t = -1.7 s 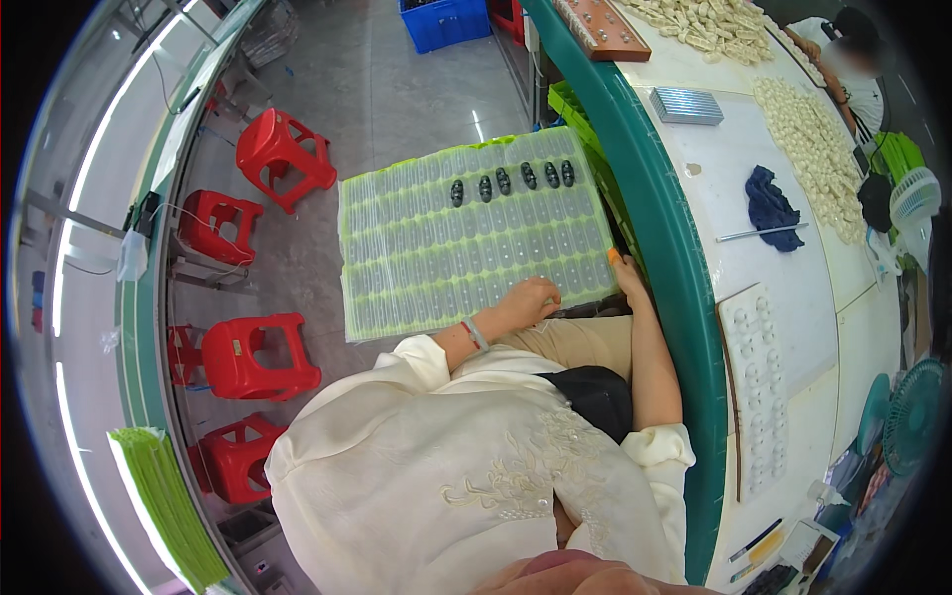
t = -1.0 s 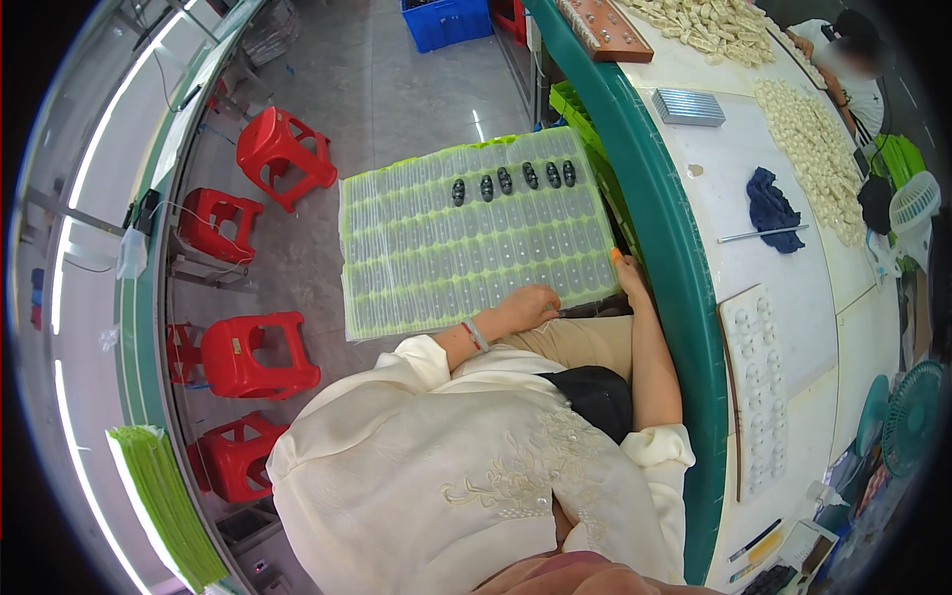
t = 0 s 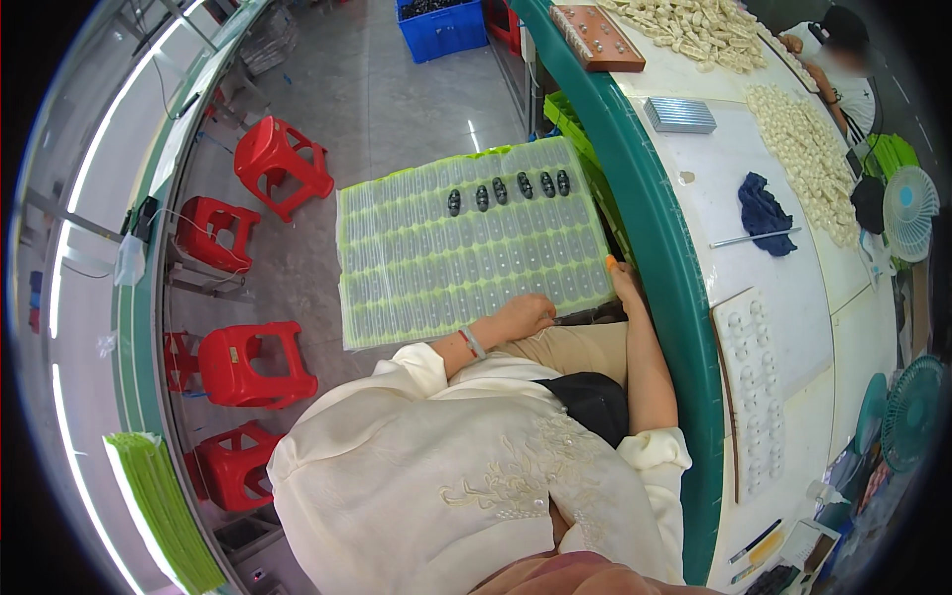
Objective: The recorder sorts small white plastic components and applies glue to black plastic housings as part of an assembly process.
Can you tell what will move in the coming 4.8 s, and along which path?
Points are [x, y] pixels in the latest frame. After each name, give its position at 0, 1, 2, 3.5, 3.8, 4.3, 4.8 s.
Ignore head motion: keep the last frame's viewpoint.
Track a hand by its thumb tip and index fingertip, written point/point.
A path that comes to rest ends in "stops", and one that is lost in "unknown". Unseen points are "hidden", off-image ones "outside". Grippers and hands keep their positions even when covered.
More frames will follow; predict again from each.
left hand: [554, 325]/[553, 319] [549, 324]/[549, 319] [551, 319]/[553, 310] [520, 191]/[504, 197] [524, 197]/[506, 203] [524, 203]/[509, 215] [524, 202]/[511, 215]
right hand: [609, 265]/[612, 271] [602, 257]/[609, 265] [610, 262]/[612, 267] [609, 268]/[616, 266] [604, 253]/[621, 244] [528, 210]/[541, 203] [530, 208]/[543, 209]

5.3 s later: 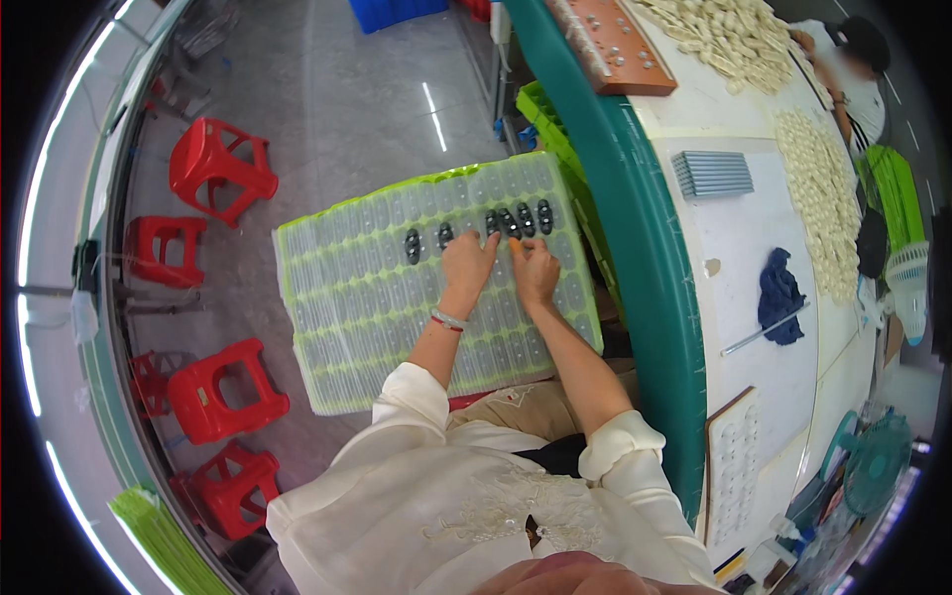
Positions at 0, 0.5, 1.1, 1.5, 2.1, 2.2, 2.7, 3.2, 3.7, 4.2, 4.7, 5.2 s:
black plastic housing: [445, 235] [453, 232] [476, 222] [474, 223] [487, 236] stops
handful of black plastic housings: hidden hidden hidden hidden hidden hidden hidden outside [736, 590] stops
left hand: [492, 238]/[472, 243] [462, 239]/[442, 245] [486, 223]/[465, 234] [485, 222]/[464, 237] [604, 394]/[586, 390] [606, 394]/[585, 390] [590, 394]/[573, 394] [707, 501]/[712, 497] [711, 582]/[728, 579] [716, 580]/[724, 581] [722, 581]/[723, 580] [777, 501]/[782, 496]
right hand: [514, 245]/[525, 247] [547, 288]/[553, 287] [566, 306]/[565, 300] [566, 303]/[565, 298] [571, 324]/[571, 316] [576, 336]/[579, 328] [584, 373]/[583, 363] [712, 591]/[724, 582] [728, 578]/[743, 586] [731, 577]/[736, 584] [739, 568]/[741, 577] [739, 580]/[742, 586]

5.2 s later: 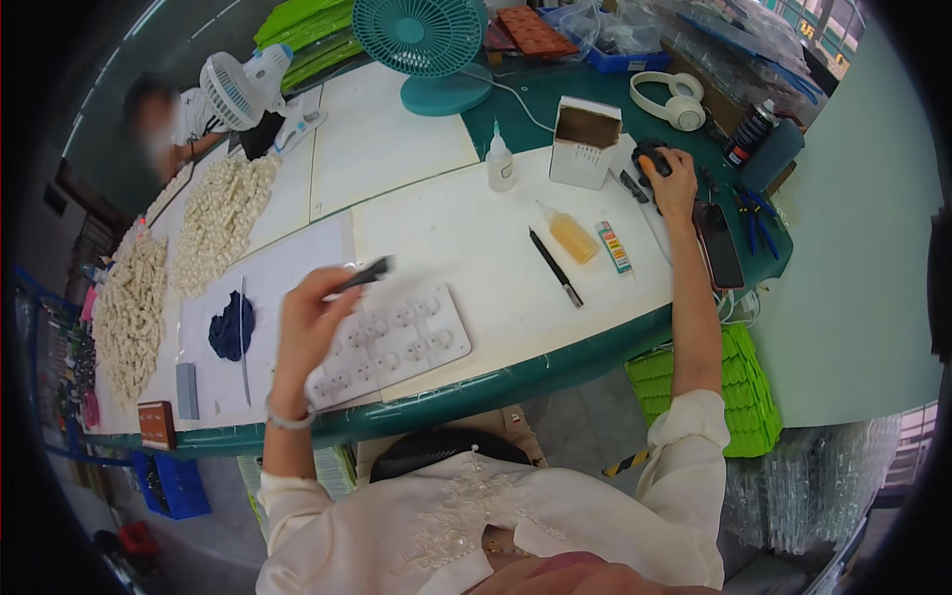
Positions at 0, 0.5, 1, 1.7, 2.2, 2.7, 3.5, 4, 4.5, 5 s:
black plastic housing: [366, 274] [287, 303] [311, 308] [271, 357] [288, 362] stops
handful of black plastic housings: [652, 161] [654, 121] [351, 260] stops
black plastic housing: hidden hidden [346, 247] [324, 256] [316, 260] [316, 260] [265, 380] [287, 403] [287, 401] [291, 396]
black plastic housing: hidden hidden hidden hidden hidden hidden hidden [354, 289] [362, 273] [347, 335]
left hand: [353, 293]/[354, 280] [269, 307]/[277, 294] [300, 305]/[294, 295] [273, 364]/[267, 346] [293, 372]/[283, 352] [319, 280]/[310, 252] [276, 386]/[264, 367] [306, 409]/[287, 392] stops
right hand: [647, 164]/[659, 151] [654, 124]/[666, 109] [384, 272]/[369, 237] [335, 267]/[322, 253] [340, 343]/[317, 333] [341, 347]/[327, 328] [348, 361]/[328, 337] [384, 287]/[369, 271] [388, 250]/[371, 235] [383, 350]/[353, 320]

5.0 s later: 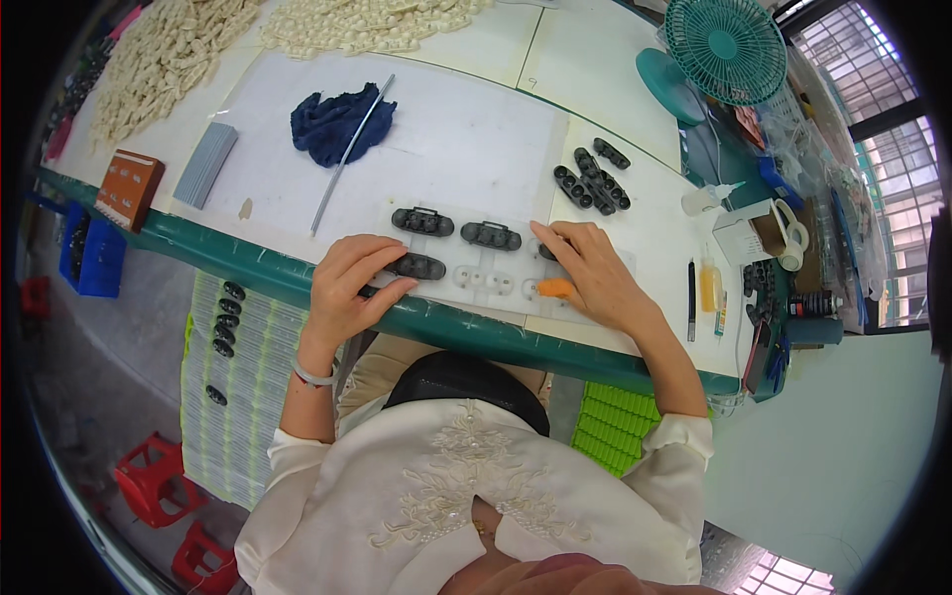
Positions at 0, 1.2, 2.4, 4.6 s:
pile of small white plastic components: [372, 22] [372, 22] [372, 22] [430, 16]
left hand: [407, 284]/[400, 252] [399, 282]/[384, 237] [408, 291]/[396, 245] [282, 21]/[254, 24]
right hand: [545, 276]/[540, 229] [606, 279]/[618, 265] [498, 296]/[499, 265] [570, 203]/[589, 171]

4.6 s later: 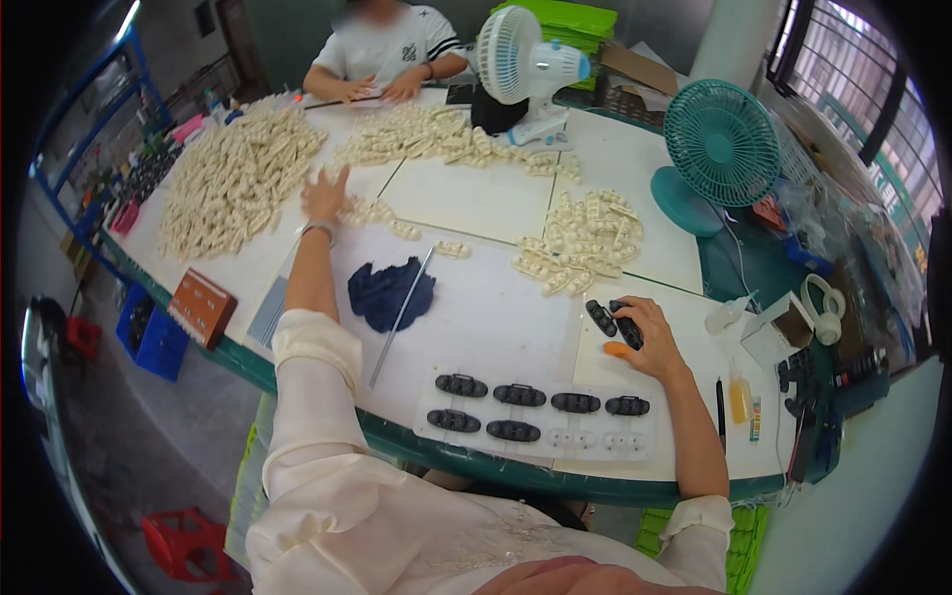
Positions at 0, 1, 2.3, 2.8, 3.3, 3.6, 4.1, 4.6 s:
handful of black plastic housings: [617, 321] [631, 332] [632, 335] [644, 332] [664, 329] [663, 335] [659, 335] hidden
black plastic housing: [601, 317] [601, 317] [601, 317] [601, 317] [601, 317] [601, 317] [601, 317] [632, 343]
pile of small white plastic components: [476, 171] [502, 186] [568, 243] [568, 255] [580, 266] [590, 265] [617, 260] [579, 298]
left hand: [348, 173]/[323, 170] [362, 135]/[349, 134] [565, 210]/[567, 202] [574, 172]/[568, 155] [620, 173]/[615, 154] [636, 197]/[624, 189] [639, 303]/[657, 285] [624, 341]/[628, 330]
right hand: [606, 350]/[621, 318] [619, 363]/[637, 329] [612, 358]/[628, 325] [633, 351]/[645, 327] [659, 338]/[661, 325] [673, 327]/[668, 321] [676, 313]/[666, 316] [667, 310]/[673, 308]

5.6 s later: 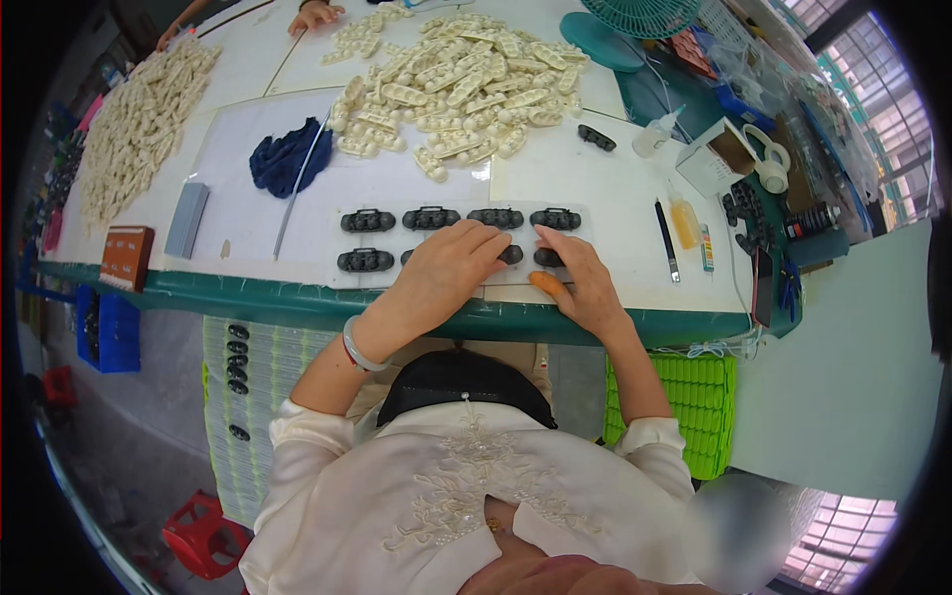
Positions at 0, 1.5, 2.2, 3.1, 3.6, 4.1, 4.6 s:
left hand: [499, 273]/[512, 242] outside [192, 274]/[189, 262] [276, 238]/[265, 226] [275, 239]/[266, 229] [274, 239]/[269, 233] [279, 237]/[274, 230]
right hand: [537, 277]/[546, 237] [575, 251]/[581, 228] [581, 253]/[594, 229] [580, 252]/[614, 200] [561, 255]/[583, 211] [556, 256]/[567, 225] [597, 198]/[614, 168]

